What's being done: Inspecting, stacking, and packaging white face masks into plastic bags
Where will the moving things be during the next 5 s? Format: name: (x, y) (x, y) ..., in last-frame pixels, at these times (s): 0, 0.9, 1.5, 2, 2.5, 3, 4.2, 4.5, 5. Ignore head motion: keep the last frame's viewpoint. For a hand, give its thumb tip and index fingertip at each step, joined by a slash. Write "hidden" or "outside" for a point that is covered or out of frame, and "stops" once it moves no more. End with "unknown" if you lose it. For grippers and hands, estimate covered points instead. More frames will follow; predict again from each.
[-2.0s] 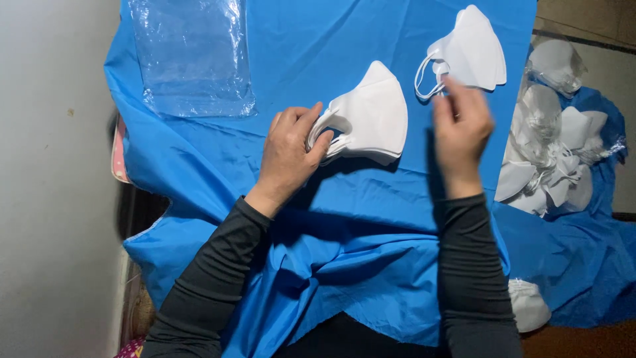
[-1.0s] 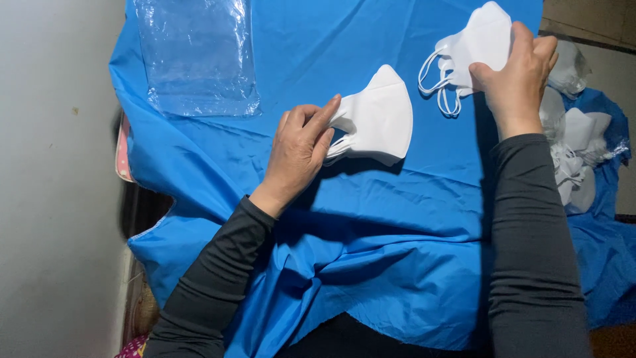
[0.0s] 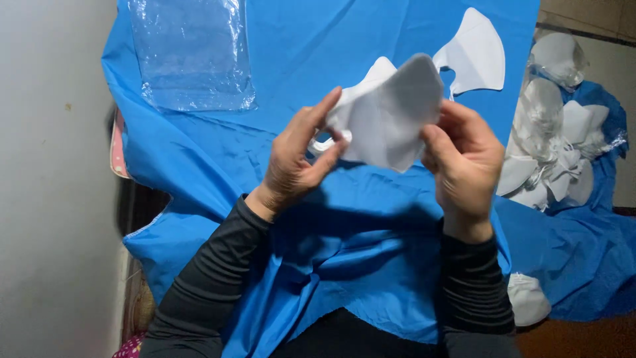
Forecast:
stack of white face masks: (376, 74) (376, 74) (376, 74) (376, 74) (376, 74) (376, 74) (370, 117) (372, 120) (393, 123)
white folded face mask: (388, 117) (370, 109) (373, 108) (373, 108) (373, 108) hidden hidden hidden hidden
white folded face mask: (475, 55) (475, 55) (475, 55) (476, 46) hidden (387, 100) (395, 117) (402, 122) hidden
left hand: (346, 139)/(335, 94) (320, 127)/(329, 95) (333, 124)/(305, 77) (333, 124)/(311, 80) (332, 122)/(316, 77) (333, 125)/(327, 96) (356, 102)/(327, 74) (373, 111)/(342, 91) (364, 143)/(366, 112)
right hand: (428, 127)/(435, 99) (399, 111)/(396, 98) (490, 64)/(525, 30) (481, 65)/(510, 31) (510, 51)/(516, 49) (415, 110)/(421, 85) (399, 111)/(405, 87) (396, 113)/(401, 90) (396, 141)/(435, 88)

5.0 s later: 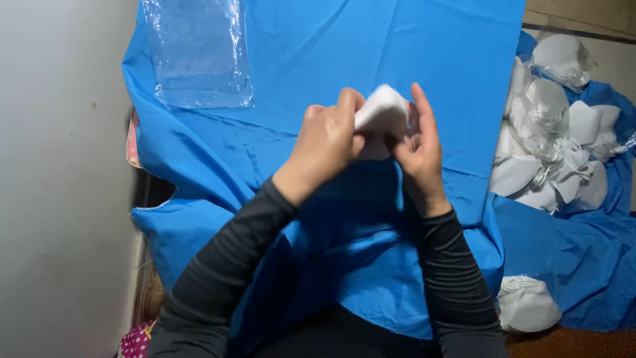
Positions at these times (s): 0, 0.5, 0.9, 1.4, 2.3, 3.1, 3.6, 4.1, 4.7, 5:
stack of white face masks: (378, 119) (358, 140) (362, 139) (364, 138) (363, 141) (344, 163) (345, 165) (338, 173) (333, 164) (334, 159)
clear plastic bag: (199, 50) (199, 50) (199, 50) (199, 50) (199, 50) (199, 50) (225, 56) (337, 90) (336, 82) (335, 91)
left hand: (357, 141)/(356, 111) (343, 133)/(356, 114) (346, 131)/(361, 114) (350, 134)/(361, 122) (356, 141)/(360, 128) (294, 160)/(282, 132) (191, 70)/(195, 47) (314, 122)/(320, 104) (320, 116)/(322, 99) (320, 134)/(299, 93)
right hand: (385, 138)/(420, 88) (367, 162)/(409, 107) (370, 197)/(395, 112) (371, 161)/(418, 113) (362, 162)/(373, 120) (359, 160)/(367, 128) (362, 160)/(364, 134) (359, 173)/(361, 138) (349, 160)/(344, 138) (353, 159)/(351, 131)

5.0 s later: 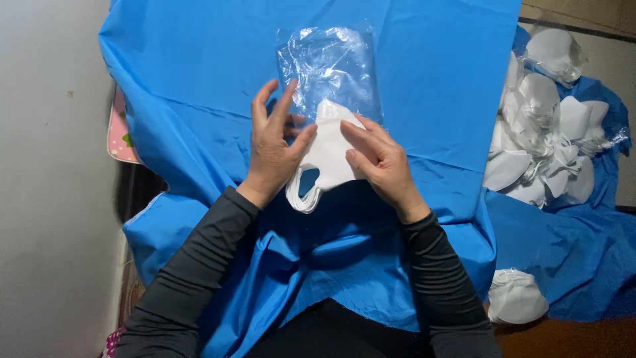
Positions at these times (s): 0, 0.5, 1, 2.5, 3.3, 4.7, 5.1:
stack of white face masks: (328, 151) (326, 146) (310, 135) (301, 59) (309, 64) (304, 68) (304, 68)
clear plastic bag: (329, 80) (310, 78) (301, 82) (292, 64) (305, 71) (301, 75) (301, 75)
blue cloth: (281, 199) (281, 199) (281, 199) (281, 199) (281, 199) (287, 169) (296, 167)
left hand: (313, 125)/(291, 81) (320, 154)/(292, 100) (304, 130)/(284, 102) (299, 128)/(280, 91) (292, 124)/(273, 77) (84, 161)/(73, 165) (113, 169)/(93, 148)
right hand: (347, 152)/(346, 123) (347, 149)/(350, 124) (348, 151)/(329, 119) (312, 84)/(279, 52) (331, 116)/(323, 89) (319, 140)/(314, 111) (321, 140)/(311, 114)

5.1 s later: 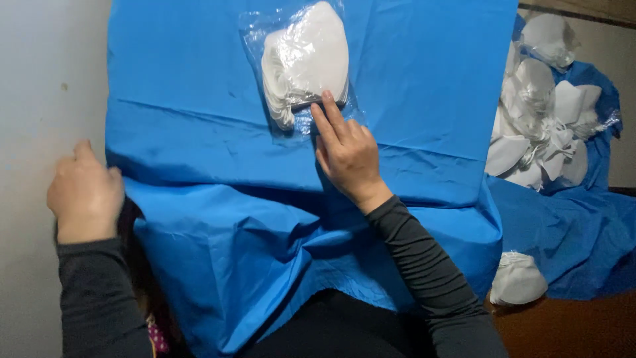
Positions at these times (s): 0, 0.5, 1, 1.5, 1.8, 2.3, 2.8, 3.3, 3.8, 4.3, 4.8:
stack of white face masks: (305, 62) (310, 57) (313, 84) (351, 83) (360, 84) (382, 79) (379, 73) (395, 67) stops
clear plastic bag: (302, 68) (302, 63) (311, 89) (347, 90) (356, 88) (378, 83) (375, 78) (393, 71) stops
blue cloth: (298, 161) (301, 149) (305, 162) (316, 163) (319, 161) (320, 144) (317, 143) (328, 139) (328, 141) (324, 139) (314, 136)
left hand: (108, 171)/(85, 150) (184, 63)/(158, 28) (196, 86)/(140, 43) (199, 87)/(162, 81) (157, 81)/(156, 101) (141, 85)/(142, 91) (128, 90)/(130, 91) (121, 93)/(137, 92) (113, 116)/(128, 117) (109, 130)/(122, 126) (105, 162)/(116, 153)
right hand: (324, 132)/(314, 105) (338, 67)/(362, 43) (343, 90)/(350, 98) (378, 98)/(389, 103) (389, 101)/(398, 108) (414, 101)/(418, 112) (411, 102)/(414, 113) (426, 101)/(428, 108) (426, 100)/(431, 110) (418, 100)/(423, 110) (404, 103)/(405, 101)

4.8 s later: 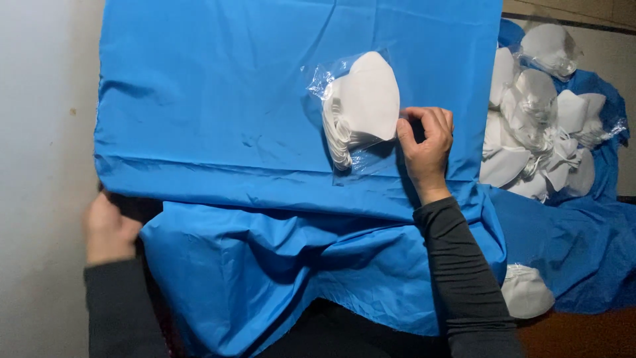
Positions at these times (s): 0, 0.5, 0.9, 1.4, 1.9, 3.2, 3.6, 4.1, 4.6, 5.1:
stack of white face masks: (362, 105) (359, 99) (341, 83) (345, 82) (343, 84) (345, 88) (344, 89) (347, 92) (350, 93) (348, 116)
clear plastic bag: (359, 111) (355, 105) (338, 81) (338, 89) (337, 93) (341, 96) (340, 98) (343, 94) (346, 94) (344, 116)
left hand: (116, 178)/(127, 169) (330, 116)/(302, 107) (338, 123)/(289, 62) (335, 143)/(341, 110) (345, 120)/(353, 105) (331, 144)/(328, 133) (308, 138)/(312, 134) (327, 141)/(315, 140) (323, 132)/(302, 103) (324, 147)/(319, 122)
right hand: (403, 121)/(404, 118) (397, 113)/(405, 94) (361, 142)/(388, 91) (362, 130)/(355, 120) (316, 189)/(324, 159) (366, 172)/(351, 153) (384, 161)/(363, 143) (382, 132)/(378, 131) (377, 120)/(384, 120) (384, 135)/(414, 91)

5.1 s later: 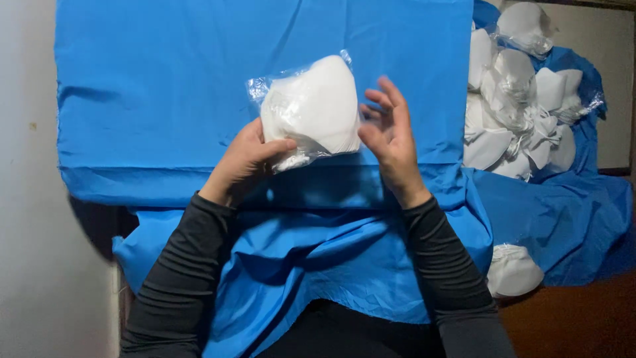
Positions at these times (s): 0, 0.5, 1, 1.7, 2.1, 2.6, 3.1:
stack of white face masks: (312, 111) (599, 222) hidden hidden hidden hidden hidden
clear plastic bag: (308, 111) (599, 222) hidden hidden hidden hidden hidden
blue cloth: (281, 179) (281, 179) (281, 179) (271, 163) (275, 161) (260, 157) (261, 152)
left hand: (301, 144)/(295, 118) (88, 161)/(76, 149) (142, 194)/(125, 178) (95, 201)/(97, 188) (63, 195)/(73, 196) (43, 194)/(41, 205) unknown
right hand: (360, 127)/(387, 80) (596, 260)/outside (531, 253)/(538, 239) (442, 173)/(437, 150) (440, 172)/(431, 154) (447, 178)/(435, 165) (493, 162)/(495, 156)

